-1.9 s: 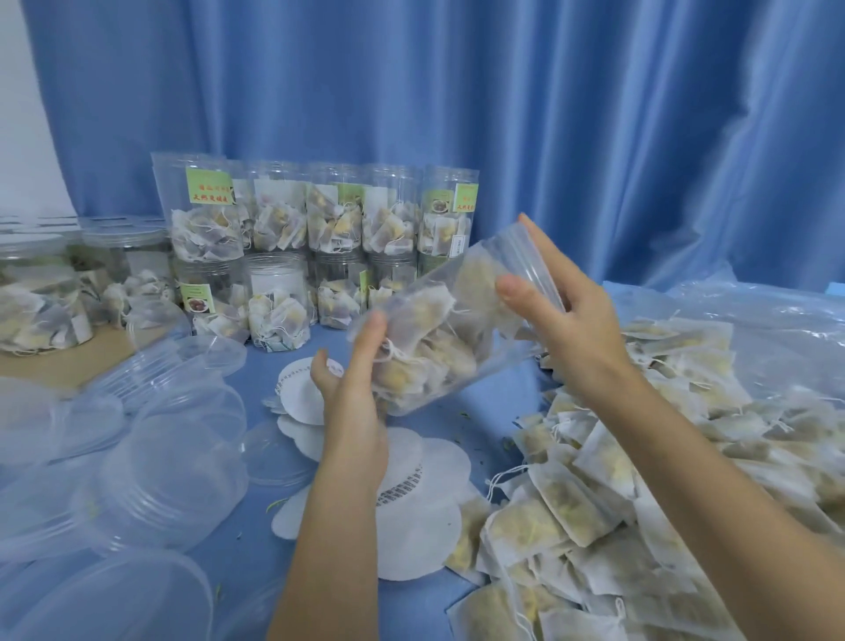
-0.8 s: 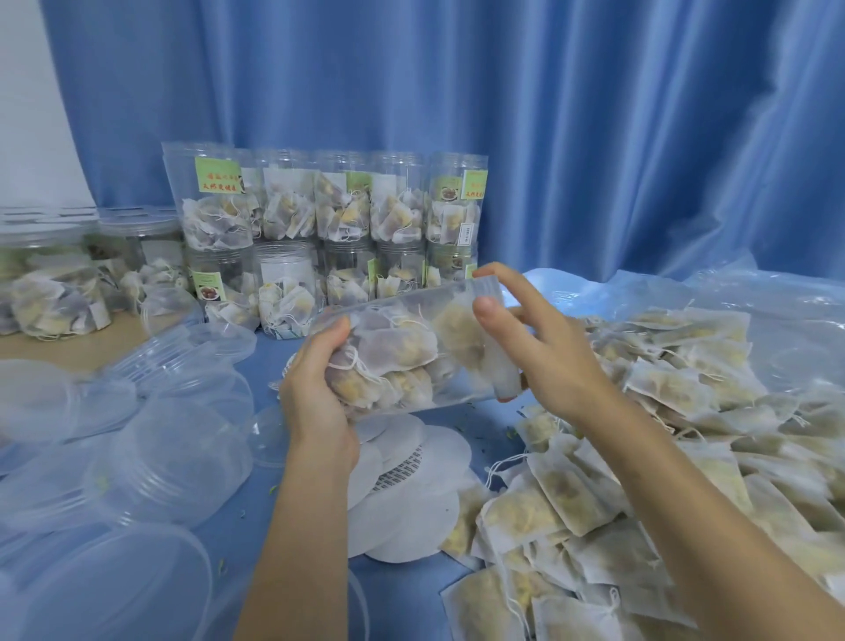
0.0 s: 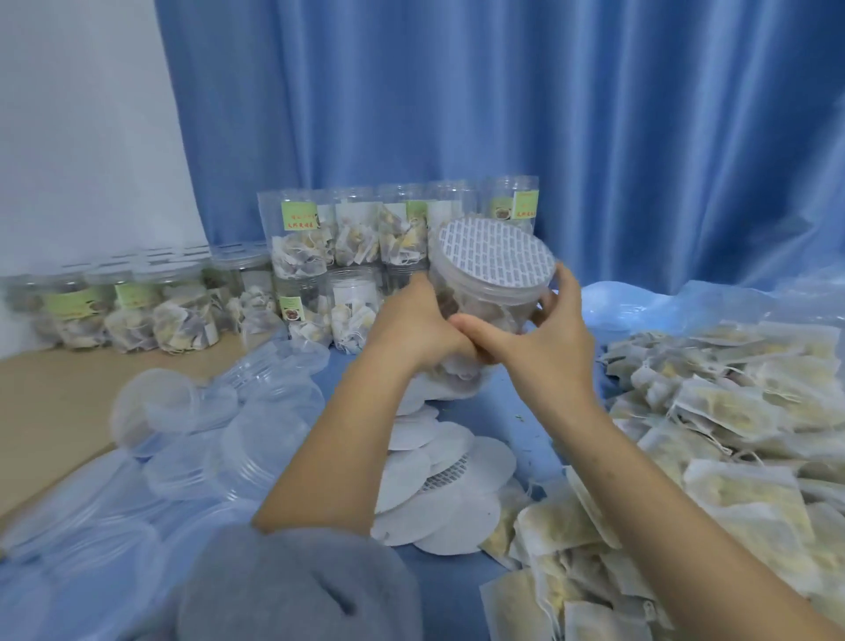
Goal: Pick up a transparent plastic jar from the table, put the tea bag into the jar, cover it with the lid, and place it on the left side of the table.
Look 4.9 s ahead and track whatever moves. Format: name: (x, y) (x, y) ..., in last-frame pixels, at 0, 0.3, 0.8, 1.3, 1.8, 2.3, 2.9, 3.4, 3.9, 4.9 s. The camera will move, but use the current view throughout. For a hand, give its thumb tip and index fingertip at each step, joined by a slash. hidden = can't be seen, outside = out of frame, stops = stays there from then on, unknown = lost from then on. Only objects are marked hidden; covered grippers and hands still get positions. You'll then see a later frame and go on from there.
clear plastic jar of tea bags: (478, 307) (333, 255) (153, 289) (216, 318) stops
clear plastic jar with green and white labels: (355, 311) (355, 311) (355, 311) (355, 311) (355, 311) (353, 295) (491, 331) (493, 366) stops
clear plastic lid: (494, 256) (333, 199) (137, 246) (203, 276) stops
left hand: (475, 352)/(444, 295) (327, 299)/(306, 255) (155, 319)/(127, 289) (205, 327)/(176, 308) (258, 311)/(256, 302) (337, 290)/(326, 260) (511, 313)/(477, 292) (465, 373)/(450, 353) (436, 373)/(441, 357) (409, 358)/(418, 347)
right hand: (449, 317)/(531, 254) (275, 262)/(351, 215) (93, 298)/(153, 251) (193, 308)/(221, 286) (304, 293)/(301, 269) (377, 290)/(363, 271) (523, 326)/(511, 292) (553, 412)/(539, 406) (501, 340)/(504, 316) (423, 458)/(422, 426)

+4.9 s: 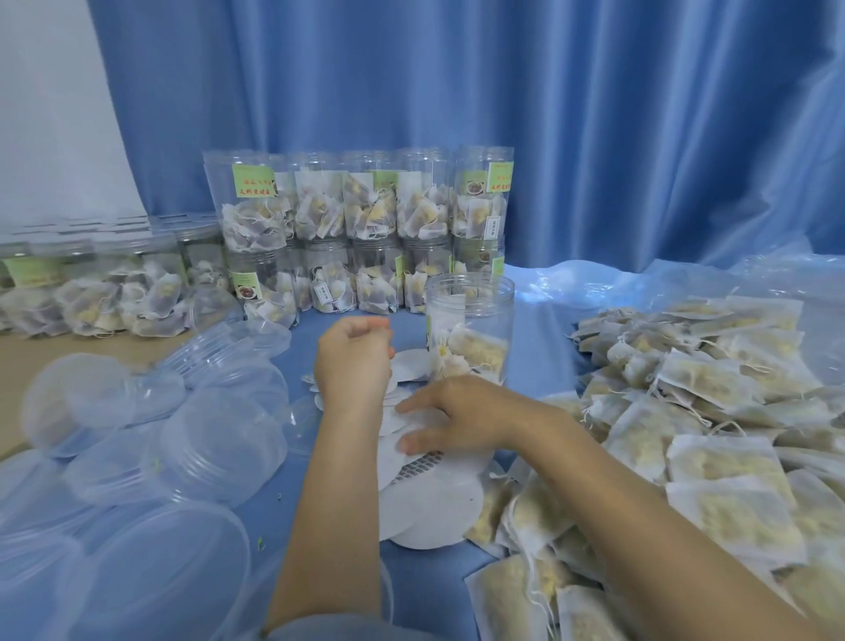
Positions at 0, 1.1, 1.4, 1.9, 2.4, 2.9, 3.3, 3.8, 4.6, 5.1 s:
clear plastic lid: hidden hidden hidden (375, 435) (401, 340) (417, 311) (402, 298) (433, 283) (465, 282) (467, 287)
white round seal liner: (416, 430) (431, 380) (418, 455) (430, 466) (472, 331) (425, 298) (430, 281) (433, 283) (465, 280) (467, 286)
left hand: (379, 333)/(389, 321) (389, 381)/(424, 327) (331, 518)/(329, 480) (331, 423)/(337, 399) (370, 314)/(383, 311) (384, 272)/(391, 267) (373, 259)/(375, 247) (380, 244)/(391, 262) (381, 281)/(394, 288) (392, 310)/(368, 295)
right hand: (395, 442)/(393, 407) (443, 350)/(448, 330) (466, 452)/(502, 393) (461, 468)/(473, 431) (500, 322)/(505, 292) (440, 319)/(415, 308) (457, 254)/(454, 229) (412, 308)/(420, 305) (421, 286)/(434, 265) (433, 324)/(436, 268)

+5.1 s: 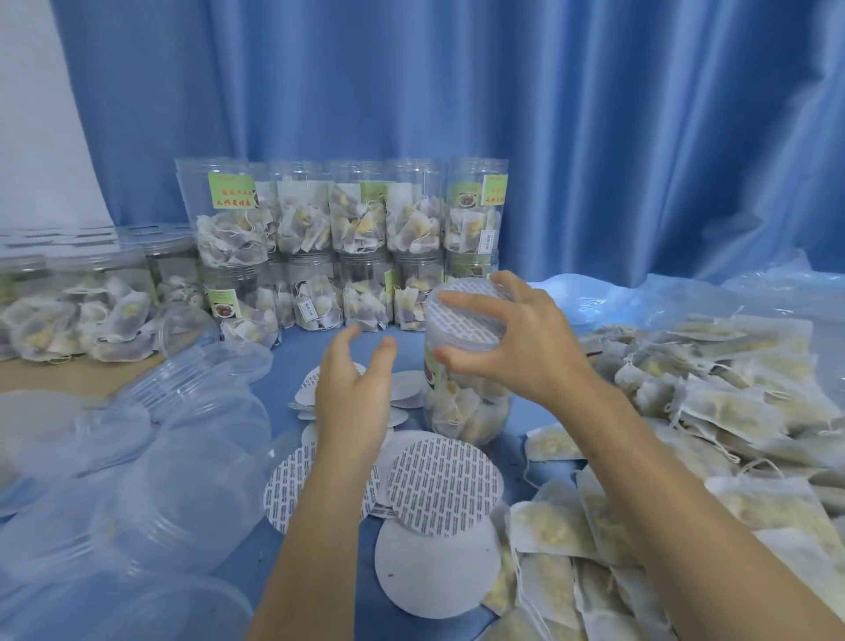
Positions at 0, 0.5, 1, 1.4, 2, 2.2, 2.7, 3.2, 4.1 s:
clear plastic jar with green and white labels: (470, 363) (405, 331) (390, 366) (395, 357) (400, 326) (393, 276) outside outside outside
clear plastic lid: (470, 311) (454, 280) (446, 337) (467, 345) (402, 255) (398, 197) outside outside outside
white round seal liner: (470, 309) (457, 277) (449, 337) (428, 299) (402, 251) (399, 192) outside outside outside
left hand: (387, 336)/(360, 318) (375, 321)/(371, 329) (356, 354)/(349, 347) (370, 349)/(312, 322) (353, 338)/(326, 300) (411, 350)/(389, 281) outside outside outside
right hand: (434, 352)/(436, 290) (415, 314)/(451, 220) (465, 399)/(421, 302) (440, 300)/(455, 305) (378, 341)/(416, 267) (354, 298)/(413, 233) outside outside outside

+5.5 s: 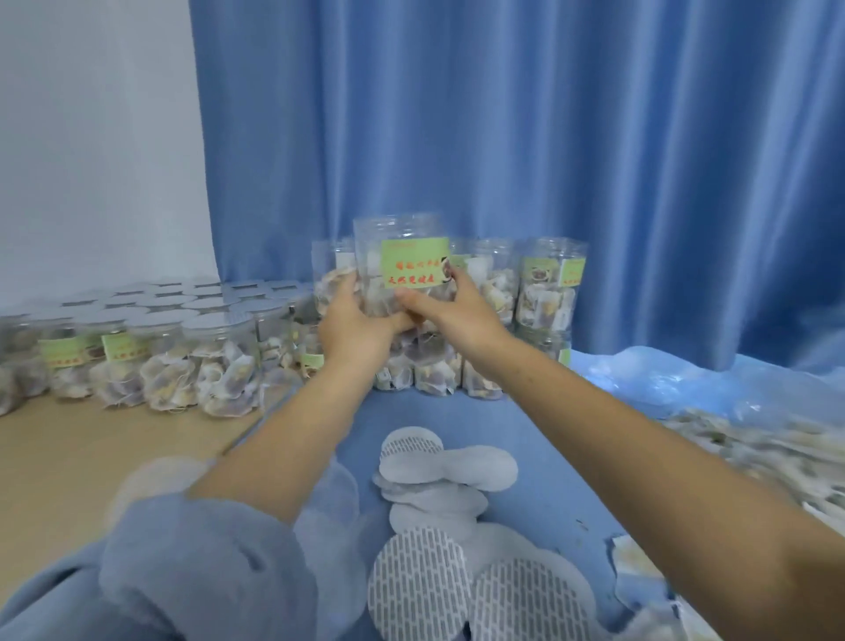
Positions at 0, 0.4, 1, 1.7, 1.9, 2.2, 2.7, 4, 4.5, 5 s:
clear plastic jar with red-lettered green label: (404, 280) (566, 434) (572, 480) (561, 490) stops
clear plastic lid: hidden hidden hidden hidden hidden (300, 578) (285, 585) (455, 469) (623, 407) (541, 399)
printed round seal liner: (419, 585) (419, 585) (419, 585) (419, 585) (419, 585) (419, 585) (437, 500) (459, 467) (626, 401) (541, 392)
white tea bag: hidden (673, 578) (652, 565) (555, 459) hidden hidden hidden hidden hidden hidden
left hand: (422, 317)/(366, 273) (570, 452)/(488, 377) (576, 507)/(499, 439) (538, 499)/(491, 446) (472, 480)/(468, 436) (404, 472)/(412, 437) (333, 500)/(330, 454) (437, 428)/(438, 414) (498, 421)/(512, 412) (458, 437)/(461, 442)
right hand: (395, 290)/(430, 268) (542, 432)/(569, 396) (610, 530)/(597, 484) (559, 408)/(552, 384) (539, 425)/(523, 398) (437, 518)/(441, 497) (450, 482)/(453, 492) (472, 446)/(477, 398) (588, 396)/(631, 348) (503, 393)/(516, 352)

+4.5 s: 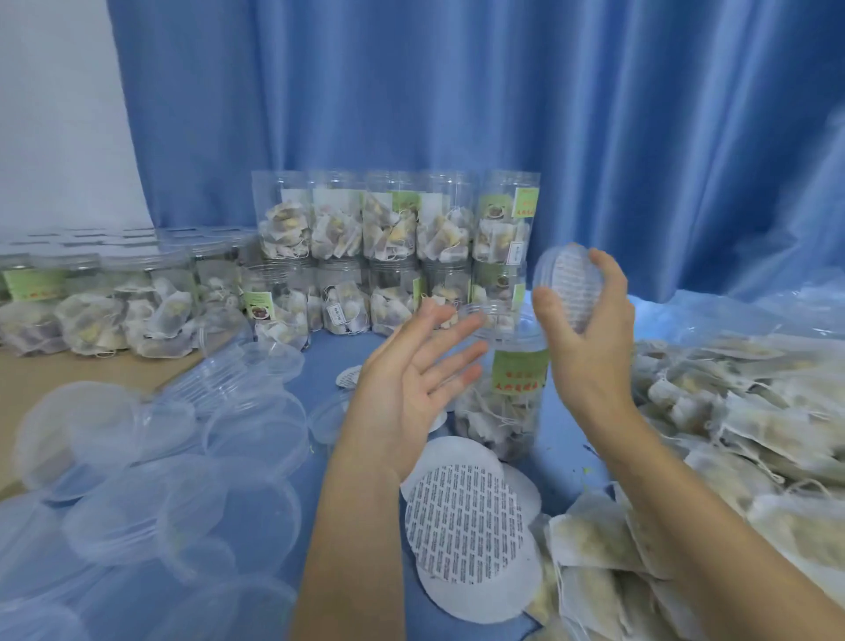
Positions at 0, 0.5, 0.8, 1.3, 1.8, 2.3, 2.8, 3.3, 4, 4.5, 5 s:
clear plastic jar with red-lettered green label: (503, 383) (503, 383) (503, 383) (499, 358) (436, 344) (440, 347) (476, 326) (445, 258) outside outside outside
clear plastic lid: (568, 288) (495, 306) (501, 313) (508, 309) (503, 318) (508, 321) (509, 286) (460, 192) outside outside outside
printed round seal liner: (572, 287) (496, 302) (502, 309) (508, 306) (509, 298) (510, 290) (511, 282) (462, 187) outside outside outside
left hand: (440, 306)/(459, 312) (407, 349)/(411, 354) (413, 361)/(417, 365) (436, 366)/(429, 388) (386, 351)/(400, 347) (385, 349)/(403, 341) (397, 330)/(448, 354) (498, 272)/(422, 209) outside outside outside
right hand: (535, 290)/(580, 248) (454, 308)/(470, 273) (470, 323)/(473, 285) (477, 346)/(481, 265) (491, 352)/(477, 260) (494, 386)/(481, 256) (493, 358)/(488, 296) (475, 227)/(484, 216) outside outside outside

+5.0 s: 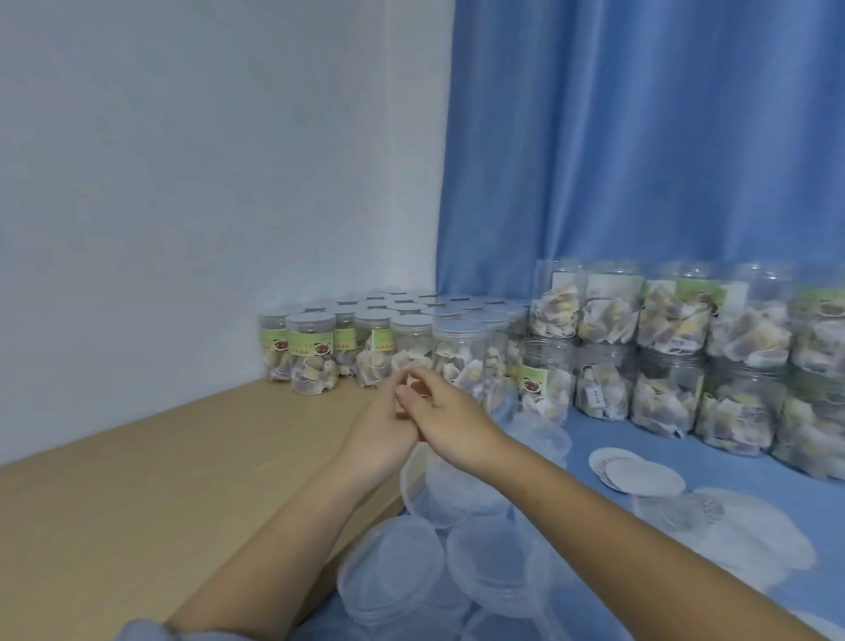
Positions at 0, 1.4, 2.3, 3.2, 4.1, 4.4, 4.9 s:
clear plastic jar with green picture label: (545, 379) (702, 380) outside outside stops
clear plastic lid: hidden hidden (626, 526) (626, 526) (626, 526) (643, 498) (661, 483)
left hand: (416, 421)/(430, 377) (651, 366)/(664, 346) outside (723, 566)/(717, 536) (735, 569)/(693, 545) (698, 563)/(654, 502) (641, 512)/(642, 497)
right hand: (401, 387)/(399, 365) (694, 416)/(746, 332) outside outside (785, 574)/(745, 544) (766, 615)/(750, 607) outside

